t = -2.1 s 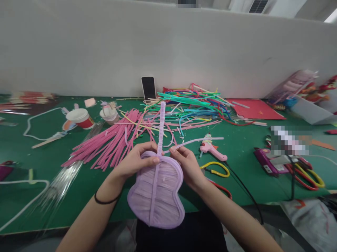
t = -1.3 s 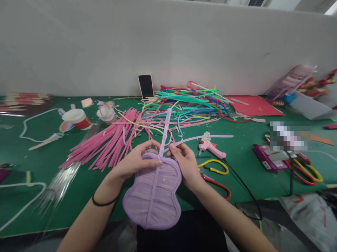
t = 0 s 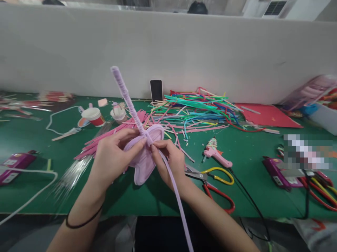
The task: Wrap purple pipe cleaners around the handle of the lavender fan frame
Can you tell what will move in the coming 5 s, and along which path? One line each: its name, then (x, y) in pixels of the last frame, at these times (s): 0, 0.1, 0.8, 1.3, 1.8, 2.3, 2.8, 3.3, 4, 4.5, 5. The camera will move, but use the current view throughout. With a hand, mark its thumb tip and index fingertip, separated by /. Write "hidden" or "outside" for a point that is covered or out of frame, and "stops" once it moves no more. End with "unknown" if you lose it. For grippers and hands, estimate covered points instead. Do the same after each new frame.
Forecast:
lavender fan frame with handle: (146, 154) (144, 153) (160, 135) (164, 140) (161, 139) (163, 136) (166, 141) (156, 142) (165, 143) stops
purple pipe cleaner: (176, 193) (174, 193) (155, 191) (160, 182) (156, 173) (151, 183) (152, 179) (160, 160) (149, 173) (146, 172) (161, 168)
left hand: (148, 143)/(144, 135) (145, 140)/(142, 134) (140, 130)/(138, 129) (148, 135)/(147, 136) (142, 132)/(141, 136) (141, 132)/(141, 133) (151, 136)/(148, 136) (138, 136)/(136, 138) (146, 139)/(141, 139) (148, 139)/(145, 138) (147, 139)/(145, 137)
right hand: (153, 150)/(151, 148) (151, 150)/(149, 148) (145, 148)/(140, 146) (151, 152)/(147, 150) (161, 180)/(151, 176) (161, 155)/(154, 162) (157, 150)/(151, 153) (168, 153)/(164, 149) (154, 153)/(148, 146) (152, 149)/(150, 151) (152, 147)/(147, 144)

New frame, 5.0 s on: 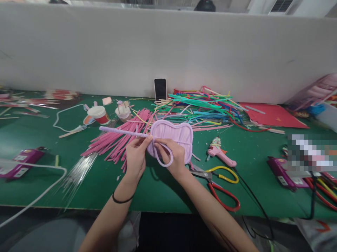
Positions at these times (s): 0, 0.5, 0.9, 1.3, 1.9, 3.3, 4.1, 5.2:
purple pipe cleaner: (166, 165) (160, 167) (167, 164) (166, 165) (158, 168) (158, 168) (157, 169) (155, 168)
right hand: (157, 145)/(153, 142) (160, 146)/(154, 142) (163, 142)/(159, 140) (162, 142)/(158, 141) (158, 146)/(154, 143) (158, 147)/(156, 149) (158, 148)/(157, 150) (157, 144)/(157, 144)

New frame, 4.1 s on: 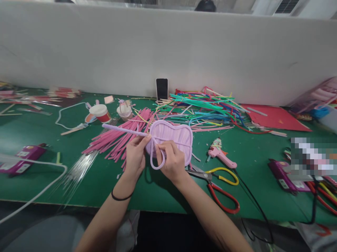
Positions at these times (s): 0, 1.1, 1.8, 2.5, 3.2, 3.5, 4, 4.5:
lavender fan frame with handle: (168, 141) (170, 141) (171, 143) (169, 142) (161, 131) (169, 153) (172, 150) (168, 154)
purple pipe cleaner: (156, 168) (155, 168) (159, 168) (161, 162) (154, 161) (150, 173) (173, 123) (174, 125)
left hand: (152, 136)/(149, 135) (155, 138)/(152, 137) (155, 138)/(151, 137) (153, 137)/(150, 136) (150, 134)/(149, 127) (164, 141)/(168, 143) (167, 138)/(169, 141) (169, 130)/(165, 130)
right hand: (158, 147)/(157, 150) (158, 143)/(157, 143) (157, 143)/(155, 142) (158, 145)/(154, 142) (200, 124)/(190, 118) (166, 134)/(163, 138) (173, 109)/(175, 117) (182, 109)/(187, 105)

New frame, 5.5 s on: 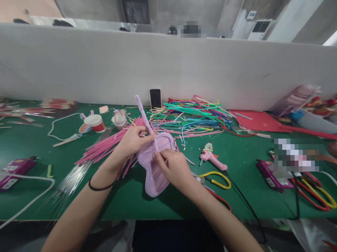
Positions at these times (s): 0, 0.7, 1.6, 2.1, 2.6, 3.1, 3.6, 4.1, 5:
lavender fan frame with handle: (157, 161) (164, 165) (162, 165) (166, 172) (166, 176) (167, 174) (167, 166) (165, 167) (159, 162)
purple pipe cleaner: (156, 148) (165, 165) (152, 163) (162, 137) (173, 134) (181, 118) (174, 122) (179, 113) (172, 153)
left hand: (159, 136)/(155, 138) (168, 147)/(166, 145) (160, 149)/(161, 145) (161, 162)/(163, 160) (166, 166)/(164, 168) (168, 158)/(166, 159) (166, 151)/(163, 148) (168, 147)/(168, 145) (157, 139)/(156, 139)
right hand: (159, 150)/(163, 162) (156, 149)/(159, 150) (150, 139)/(156, 142) (155, 142)/(161, 151) (171, 122)/(174, 131) (184, 98)/(185, 109) (169, 134)/(169, 135) (167, 132)/(171, 134) (165, 152)/(154, 146)

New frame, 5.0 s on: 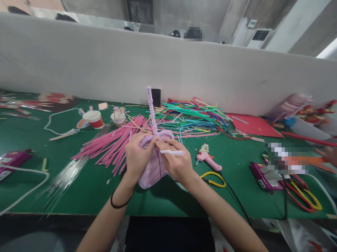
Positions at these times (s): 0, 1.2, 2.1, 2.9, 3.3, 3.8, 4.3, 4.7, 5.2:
lavender fan frame with handle: (156, 160) (164, 161) (162, 157) (167, 157) (167, 158) (168, 158) (167, 163) (165, 165) (170, 157)
purple pipe cleaner: (170, 152) (195, 121) (173, 125) (190, 121) (192, 118) (192, 115) (185, 123) (185, 128) (195, 115)
left hand: (155, 137)/(154, 137) (168, 153)/(164, 147) (159, 151)/(156, 138) (164, 151)/(162, 146) (164, 151)/(162, 144) (169, 149)/(166, 147) (161, 160)/(167, 157) (158, 160)/(160, 161) (168, 147)/(166, 146)
right hand: (162, 151)/(152, 144) (175, 139)/(174, 141) (167, 137)/(167, 141) (163, 145)/(166, 145) (165, 147)/(167, 149) (167, 145)/(170, 151) (162, 150)/(165, 158) (163, 152)/(163, 159) (175, 141)/(172, 145)

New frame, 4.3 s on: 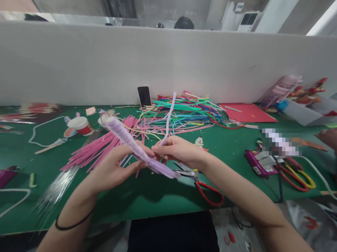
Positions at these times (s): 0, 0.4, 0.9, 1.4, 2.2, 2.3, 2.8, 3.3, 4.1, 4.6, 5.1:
lavender fan frame with handle: (154, 165) (153, 167) (157, 158) (151, 156) (152, 155) (151, 156) (154, 151) (152, 155) (153, 163) (157, 161) (160, 183)
purple pipe cleaner: (168, 120) (170, 125) (179, 110) (177, 146) (162, 174) (159, 178) (161, 174) (150, 144) (148, 144) (152, 148) (141, 172)
left hand: (147, 163)/(154, 158) (144, 163)/(146, 163) (154, 148)/(153, 147) (152, 137)/(147, 139) (147, 136)/(145, 138) (147, 136)/(146, 138) (145, 133)/(146, 136) (143, 139)/(142, 141) (147, 144)/(146, 147) (149, 145)/(149, 150) (147, 153)/(149, 154)
right hand: (146, 152)/(152, 160) (148, 153)/(150, 161) (161, 140)/(159, 145) (158, 142)/(152, 142) (156, 154)/(149, 149) (153, 156)/(147, 150) (160, 161)/(149, 158) (150, 154)/(154, 153) (149, 150)/(149, 149) (149, 154)/(144, 157) (160, 142)/(160, 156)

